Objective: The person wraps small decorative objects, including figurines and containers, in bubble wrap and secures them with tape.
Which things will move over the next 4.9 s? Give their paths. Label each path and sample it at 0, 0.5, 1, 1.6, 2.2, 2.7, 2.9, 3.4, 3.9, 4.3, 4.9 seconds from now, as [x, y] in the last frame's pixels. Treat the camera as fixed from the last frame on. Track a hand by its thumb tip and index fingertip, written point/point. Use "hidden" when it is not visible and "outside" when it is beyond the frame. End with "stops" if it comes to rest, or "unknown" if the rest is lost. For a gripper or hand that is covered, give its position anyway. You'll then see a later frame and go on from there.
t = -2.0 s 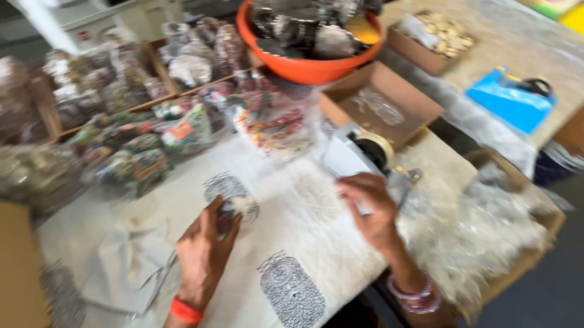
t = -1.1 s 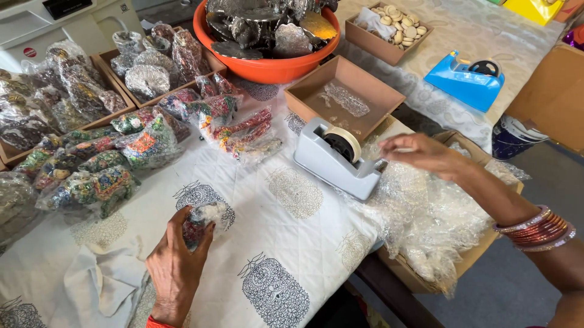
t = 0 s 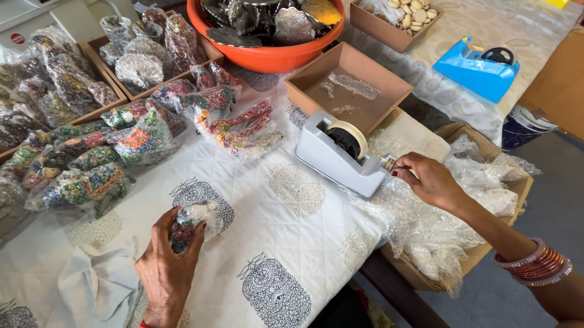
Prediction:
bubble-wrapped colorful animal figurine: [194, 225] [185, 221] [199, 232] [205, 234] [212, 236] [212, 235] [211, 235] [215, 239] [214, 242] [214, 246] [218, 242]
strip of clear tape: [389, 164] [375, 200] [221, 216] [217, 202] [202, 210] [204, 212] [204, 213] [204, 216] hidden hidden hidden
left hand: [201, 228]/[170, 210] [192, 221]/[160, 208] [189, 225]/[152, 207] [195, 226]/[170, 206] [200, 226]/[194, 216] [195, 233]/[195, 217] [186, 237]/[194, 217] [200, 237]/[197, 218] [207, 230]/[201, 216] [208, 232]/[203, 219] [211, 232]/[206, 215]
right hand: [395, 176]/[396, 173] [383, 206]/[378, 202] [230, 227]/[226, 230] [228, 198]/[214, 192] [222, 209]/[208, 220] [222, 200]/[206, 205] [221, 199]/[205, 207] [221, 201]/[207, 222] [211, 233]/[205, 222] [212, 228]/[206, 221] [214, 214]/[213, 198]

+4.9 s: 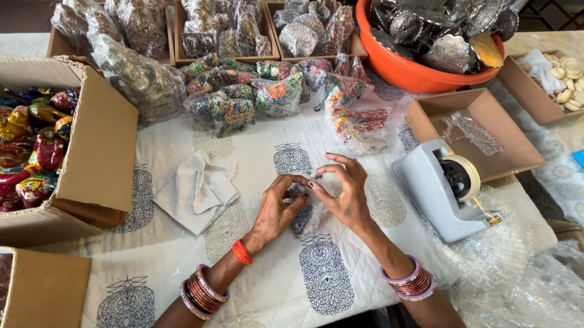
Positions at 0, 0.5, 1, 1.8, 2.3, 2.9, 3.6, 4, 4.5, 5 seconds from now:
bubble-wrapped colorful animal figurine: [307, 210] [319, 204] [299, 192] [299, 176] [284, 102] [290, 116] [293, 117] stops
left hand: [304, 199]/[306, 183] [314, 201]/[317, 168] [293, 178]/[286, 163] [283, 186]/[278, 164] [274, 123]/[262, 105] [277, 124]/[272, 104] [270, 126]/[282, 105] [270, 129]/[279, 103] [286, 129]/[281, 101] [285, 122]/[290, 106]
right hand: [314, 186]/[321, 172] [321, 187]/[323, 163] [308, 231]/[314, 179] [322, 185]/[330, 157] [318, 187]/[317, 170] [315, 190]/[312, 175] [315, 190]/[310, 179] [316, 191]/[310, 182] stops

